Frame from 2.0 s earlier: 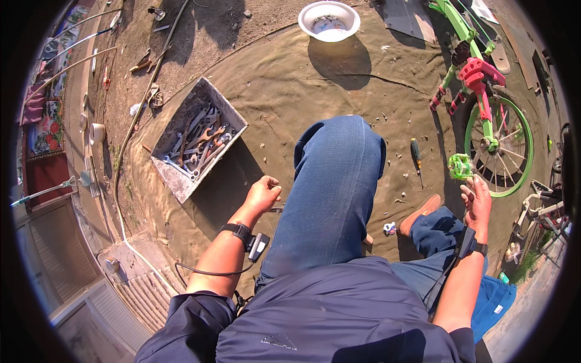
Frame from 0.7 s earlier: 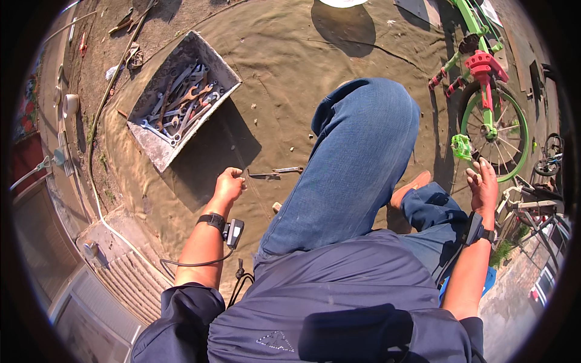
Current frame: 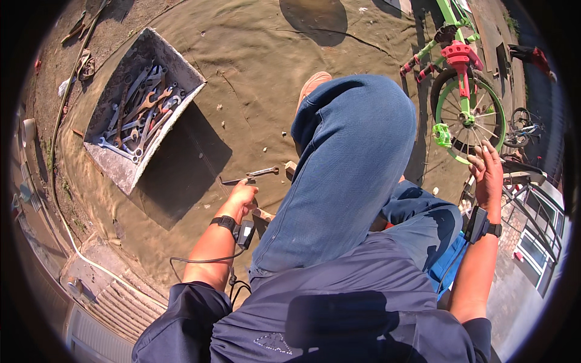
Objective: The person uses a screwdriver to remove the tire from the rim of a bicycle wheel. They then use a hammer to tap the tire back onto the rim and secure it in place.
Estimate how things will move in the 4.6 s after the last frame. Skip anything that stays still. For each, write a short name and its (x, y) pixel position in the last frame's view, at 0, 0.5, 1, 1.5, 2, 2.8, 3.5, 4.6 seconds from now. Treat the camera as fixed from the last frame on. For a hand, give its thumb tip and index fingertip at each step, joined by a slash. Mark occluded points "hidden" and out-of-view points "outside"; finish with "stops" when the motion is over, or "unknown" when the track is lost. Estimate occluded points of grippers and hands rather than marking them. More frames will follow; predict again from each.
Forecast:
L-shaped metal hex key: (235, 181) (227, 184) (221, 184) hidden hidden (467, 156) (456, 124) (456, 130)
left hand: (256, 191)/(247, 180) (254, 180)/(256, 179) (248, 178)/(250, 177) (238, 161)/(240, 163) (225, 138)/(222, 136) (450, 151)/(451, 145) (444, 119)/(442, 114) (437, 128)/(434, 122)
right hand: (486, 149)/(484, 141) (492, 147)/(490, 139) (485, 148)/(484, 140) (478, 142)/(478, 135) (461, 147)/(458, 138) (470, 151)/(463, 148) (456, 122)/(449, 119) (462, 125)/(457, 129)

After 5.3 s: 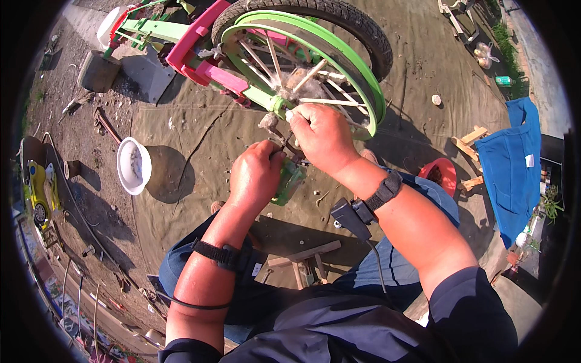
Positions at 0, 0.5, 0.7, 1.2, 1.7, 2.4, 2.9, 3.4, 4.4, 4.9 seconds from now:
L-shaped metal hex key: (284, 144) (286, 141) (284, 143) (284, 140) (282, 139) (281, 140) (279, 145) (281, 145) (286, 135) (290, 130)
left hand: (280, 155)/(275, 152) (276, 163)/(270, 161) (273, 164)/(267, 162) (278, 159)/(269, 158) (275, 158)/(267, 157) (264, 150)/(268, 161) (250, 132)/(265, 134) (250, 136)/(264, 134) (249, 133)/(263, 128) (259, 134)/(272, 133)
right hand: (293, 115)/(298, 125) (293, 111)/(289, 118) (294, 107)/(287, 119) (293, 108)/(288, 122) (291, 108)/(285, 122) (292, 108)/(285, 122) (292, 110)/(285, 125) (293, 111)/(286, 126) (277, 132)/(283, 151) (277, 135)/(289, 150)

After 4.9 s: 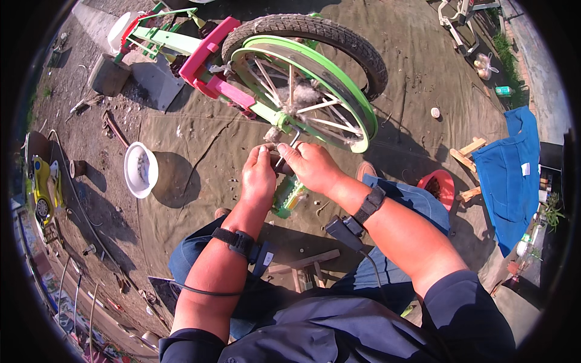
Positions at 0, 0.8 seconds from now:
L-shaped metal hex key: (292, 142) (284, 154)
left hand: (264, 146)/(276, 145) (278, 173)/(277, 169)

